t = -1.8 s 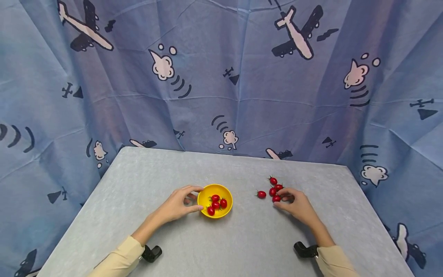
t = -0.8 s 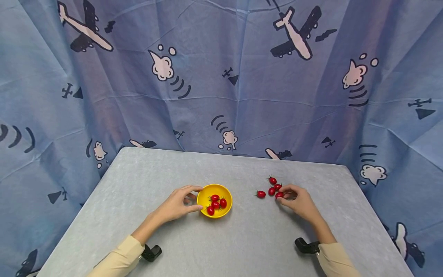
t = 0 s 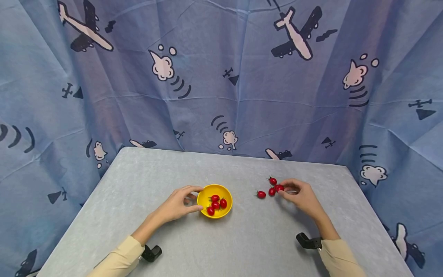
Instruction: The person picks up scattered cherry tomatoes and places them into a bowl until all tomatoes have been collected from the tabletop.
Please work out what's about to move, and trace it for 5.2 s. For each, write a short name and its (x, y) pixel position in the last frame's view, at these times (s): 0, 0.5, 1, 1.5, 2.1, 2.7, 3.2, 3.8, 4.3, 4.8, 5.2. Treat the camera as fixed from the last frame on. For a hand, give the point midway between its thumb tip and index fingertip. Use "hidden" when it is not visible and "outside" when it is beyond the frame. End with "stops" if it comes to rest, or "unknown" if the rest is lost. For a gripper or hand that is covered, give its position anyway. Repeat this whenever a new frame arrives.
red cherry tomato: (280, 189) (271, 188) (263, 186) (253, 185) (239, 187) (229, 192) (226, 193) (219, 198) stops
right hand: (285, 188) (278, 187) (269, 187) (260, 186) (246, 187) (236, 192) (231, 193) (242, 191) (264, 188) (279, 186) (293, 185)

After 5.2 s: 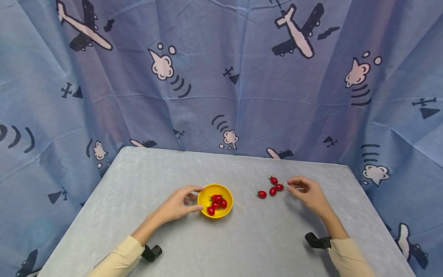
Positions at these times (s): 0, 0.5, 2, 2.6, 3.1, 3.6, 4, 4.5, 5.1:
red cherry tomato: (280, 187) (280, 187) (280, 187) (280, 187) (281, 184) (280, 180) (268, 178) (251, 180) (238, 187)
right hand: (294, 185) (294, 189) (285, 188) (287, 187) (287, 185) (285, 180) (274, 178) (258, 181) (245, 189)

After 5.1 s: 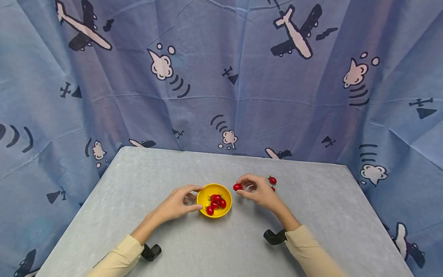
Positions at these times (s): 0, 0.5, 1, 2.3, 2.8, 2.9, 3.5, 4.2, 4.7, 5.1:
red cherry tomato: (237, 187) (229, 193) (225, 206) (216, 212) stops
red cherry tomato: (273, 189) (273, 189) (273, 189) (273, 189) (273, 189) (273, 189) (273, 192) (274, 190) (274, 186) (267, 183)
right hand: (244, 188) (236, 194) (235, 195) (282, 188) (281, 191) (280, 191) (279, 191) (280, 190) (280, 186) (274, 183)

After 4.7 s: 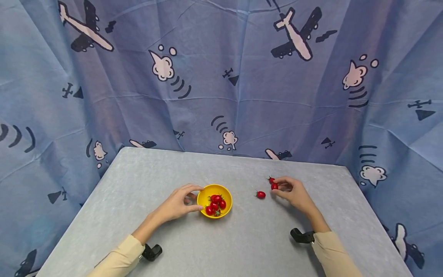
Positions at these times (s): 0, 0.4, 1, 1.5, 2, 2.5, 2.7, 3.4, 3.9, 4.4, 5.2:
red cherry tomato: (274, 186) (267, 183) (253, 183) (240, 186) (232, 192) (227, 195) (222, 209) stops
right hand: (280, 187) (274, 184) (260, 185) (247, 187) (238, 193) (234, 196) (235, 195) (259, 190) (276, 188) (285, 187) (282, 180)

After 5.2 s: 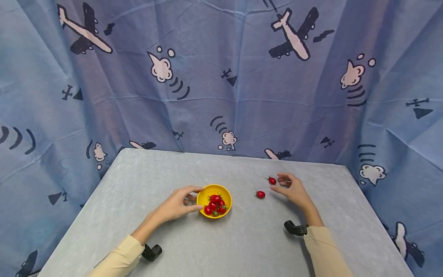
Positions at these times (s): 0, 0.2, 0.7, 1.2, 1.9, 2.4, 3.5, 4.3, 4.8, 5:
red cherry tomato: (272, 181) (272, 181) (272, 181) (273, 181) (276, 181) (268, 177) (247, 182) (234, 189) (227, 192) (225, 193)
right hand: (282, 180) (279, 181) (278, 181) (279, 181) (283, 181) (275, 178) (254, 183) (240, 191) (233, 193) (231, 193)

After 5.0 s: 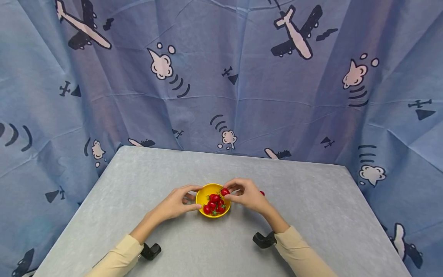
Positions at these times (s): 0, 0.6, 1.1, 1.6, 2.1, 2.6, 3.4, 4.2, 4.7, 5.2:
red cherry tomato: (262, 193) (262, 193) (262, 193) (262, 193) (262, 193) (262, 193) (260, 192) (255, 186) (252, 184) (242, 186)
right hand: (231, 193) (230, 192) (249, 185) (264, 183) (270, 189) (267, 194) (265, 193) (260, 186) (256, 185) (248, 187)

